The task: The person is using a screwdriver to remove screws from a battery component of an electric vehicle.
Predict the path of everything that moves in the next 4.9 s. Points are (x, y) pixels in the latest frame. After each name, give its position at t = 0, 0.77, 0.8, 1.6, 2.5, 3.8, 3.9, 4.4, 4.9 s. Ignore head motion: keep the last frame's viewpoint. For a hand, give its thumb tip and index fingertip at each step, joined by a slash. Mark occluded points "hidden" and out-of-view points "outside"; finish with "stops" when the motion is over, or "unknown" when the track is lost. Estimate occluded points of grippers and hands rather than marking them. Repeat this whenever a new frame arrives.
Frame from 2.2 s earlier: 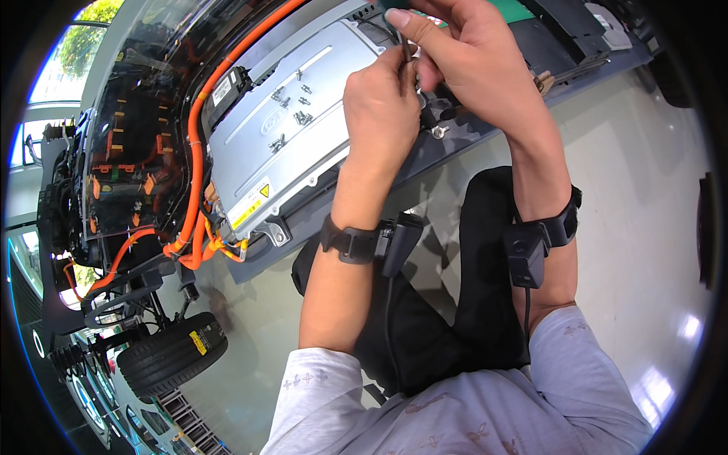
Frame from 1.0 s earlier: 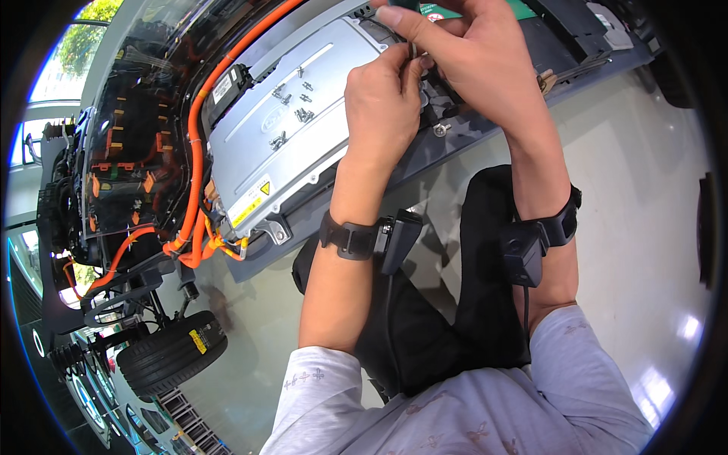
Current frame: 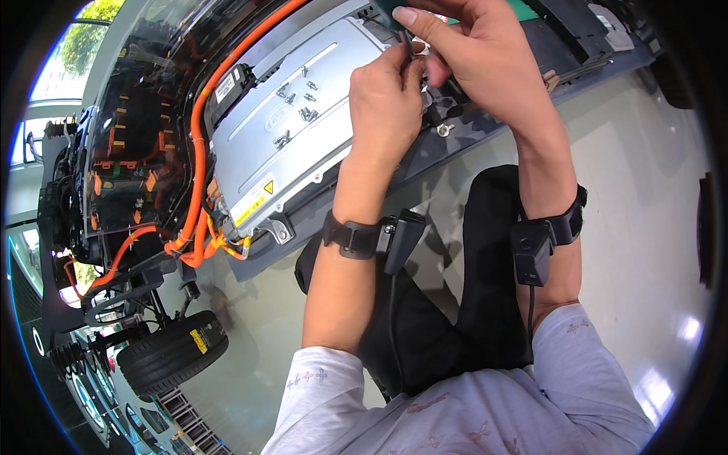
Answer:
green-handled screwdriver: (402, 30) (410, 10) (413, 10) (413, 22) (419, 29) (386, 47) (366, 66) (365, 74) (360, 44)
small silver screw: hidden hidden hidden hidden hidden (317, 85) (310, 90) (339, 89) (306, 80)
left hand: (421, 59)/(414, 52) (423, 58)/(418, 53) (424, 56)/(420, 50) (345, 54)/(338, 42) (278, 128)/(271, 130) (318, 75)/(324, 71) (310, 79)/(318, 70) (332, 83)/(338, 82) (298, 67)/(311, 76)
right hand: (378, 3)/outside (395, 12)/outside (400, 6)/outside (387, 10)/outside outside outside (347, 30)/(354, 11) (360, 48)/(375, 43) outside

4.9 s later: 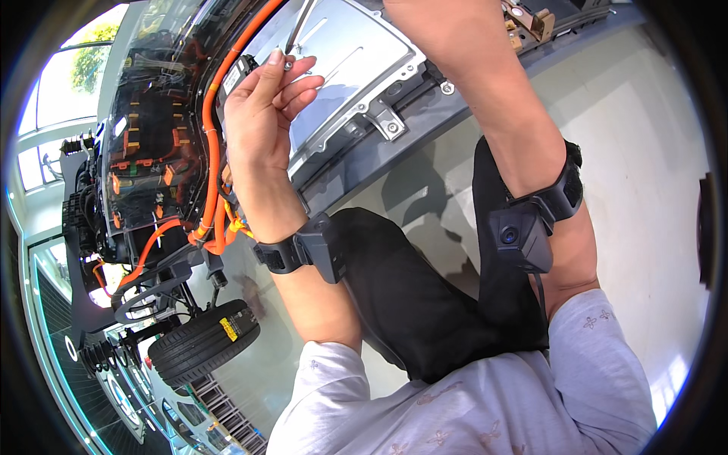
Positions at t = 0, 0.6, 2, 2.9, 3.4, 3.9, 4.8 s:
green-handled screwdriver: (305, 11) (295, 25) (288, 31) (253, 86) (242, 104) (234, 118) (217, 148)
small silver screw: (286, 63) (281, 72) (281, 71) (266, 116) (258, 135) (268, 135) (297, 139)
left hand: (274, 52)/(291, 58) (264, 57)/(284, 64) (266, 58)/(284, 65) (253, 116)/(269, 105) (249, 137)/(258, 122) (273, 137)/(267, 129) (303, 142)/(290, 127)
right hand: outside outside outside (221, 20)/(251, 10) (210, 17)/(240, 6) (183, 62)/(222, 31) (161, 127)/(180, 93)

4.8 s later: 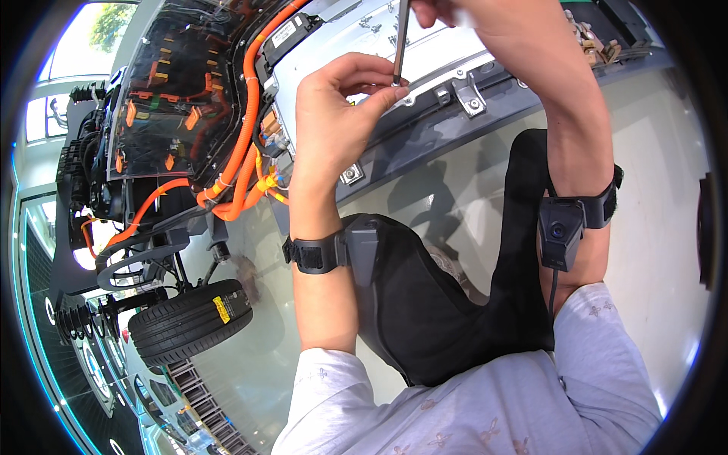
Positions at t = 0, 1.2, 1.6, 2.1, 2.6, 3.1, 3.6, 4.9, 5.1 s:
green-handled screwdriver: (404, 16) (388, 44) (380, 48) (362, 26) (355, 29) (347, 68) (331, 75) (326, 54) (345, 46)
small silver screw: (396, 83) (412, 92) (407, 94) (405, 92) hidden hidden hidden hidden hidden
left hand: (401, 88)/(391, 69) (409, 95)/(397, 78) (402, 94)/(398, 82) (400, 76)/(390, 68) (394, 80)/(395, 78) (385, 94)/(380, 92) (386, 100)/(375, 86) (374, 88)/(374, 77) (390, 91)/(379, 84)
right hand: outside (351, 10)/(338, 2) (348, 16)/(340, 6) (357, 38)/(356, 37) (337, 45)/(331, 32) (338, 83)/(319, 51) (350, 74)/(341, 53) (356, 54)/(338, 41) (359, 50)/(345, 42)

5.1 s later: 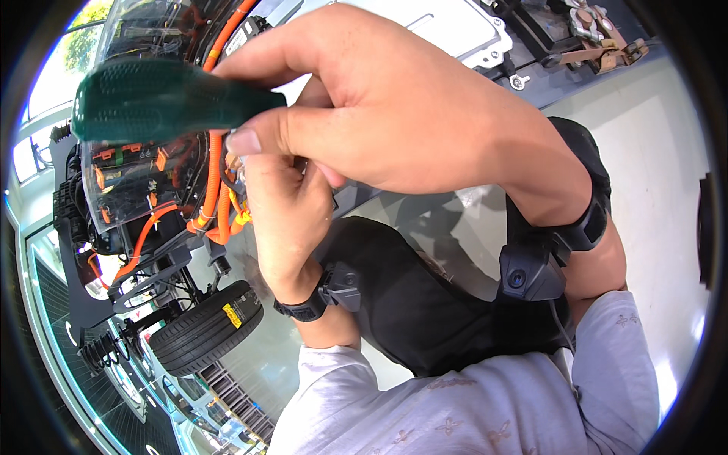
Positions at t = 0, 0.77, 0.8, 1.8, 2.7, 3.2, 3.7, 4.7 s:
green-handled screwdriver: (259, 106) (260, 100) (262, 99) (250, 79) (245, 96) (252, 77) (246, 87) (252, 117)
left hand: (335, 136)/(322, 126) (320, 130)/(315, 124) (316, 130)/(311, 122) (310, 112)/(309, 105) (329, 110)/(315, 105) (313, 105)/(300, 102) (318, 113)/(311, 110) (336, 119)/(316, 118)
right hand: (258, 142)/(252, 110) (283, 145)/(262, 83) (286, 153)/(248, 79) (245, 136)/(236, 58) (270, 130)/(235, 84) (274, 150)/(229, 93) (293, 116)/(235, 41) (279, 266)/(238, 164)

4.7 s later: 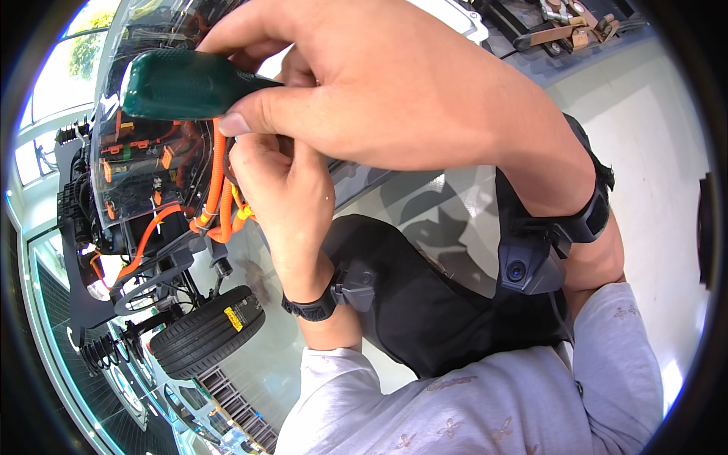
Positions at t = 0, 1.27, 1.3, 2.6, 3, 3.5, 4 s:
green-handled screwdriver: (257, 89) (269, 72) (263, 67) (244, 98) (230, 111) (235, 118) (277, 59)
left hand: (330, 102)/(313, 104) (297, 95)/(254, 80) (297, 94)/(256, 78) (288, 110)/(283, 104) (294, 100)/(288, 98) (276, 91)/(271, 84) (278, 104)/(281, 98)
right hand: (267, 148)/(245, 105) (272, 66)/(254, 38) (278, 68)/(259, 42) (233, 114)/(219, 62) (226, 143)/(225, 98) (220, 163)/(221, 145) (243, 102)/(264, 69)

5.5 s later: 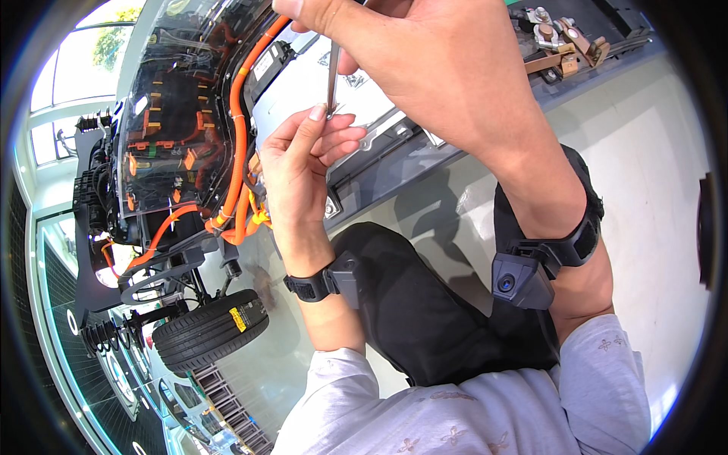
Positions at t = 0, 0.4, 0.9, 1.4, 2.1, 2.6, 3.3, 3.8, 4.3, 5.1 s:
green-handled screwdriver: (334, 48) (334, 48) (323, 45) (275, 97) (252, 143) (251, 139) (247, 152) (270, 150) (267, 138) (259, 159)
small silver screw: (330, 116) (331, 116) (336, 119) (328, 137) hidden hidden hidden hidden hidden hidden
left hand: (313, 107)/(331, 104) (316, 106)/(332, 105) (316, 112)/(336, 111) (324, 139)/(329, 128) (316, 170)/(307, 169) (309, 168)/(302, 172) (311, 163)/(316, 170) (316, 168)/(323, 161) (316, 155)/(320, 150) (283, 174)/(283, 169)
right hand: outside (290, 3)/outside (287, 37)/(296, 22) (245, 64)/(269, 47) (238, 157)/(260, 131) (237, 164)/(252, 138) (229, 196)/(224, 172) (222, 204)/(219, 162) (221, 185)/(208, 139) unknown

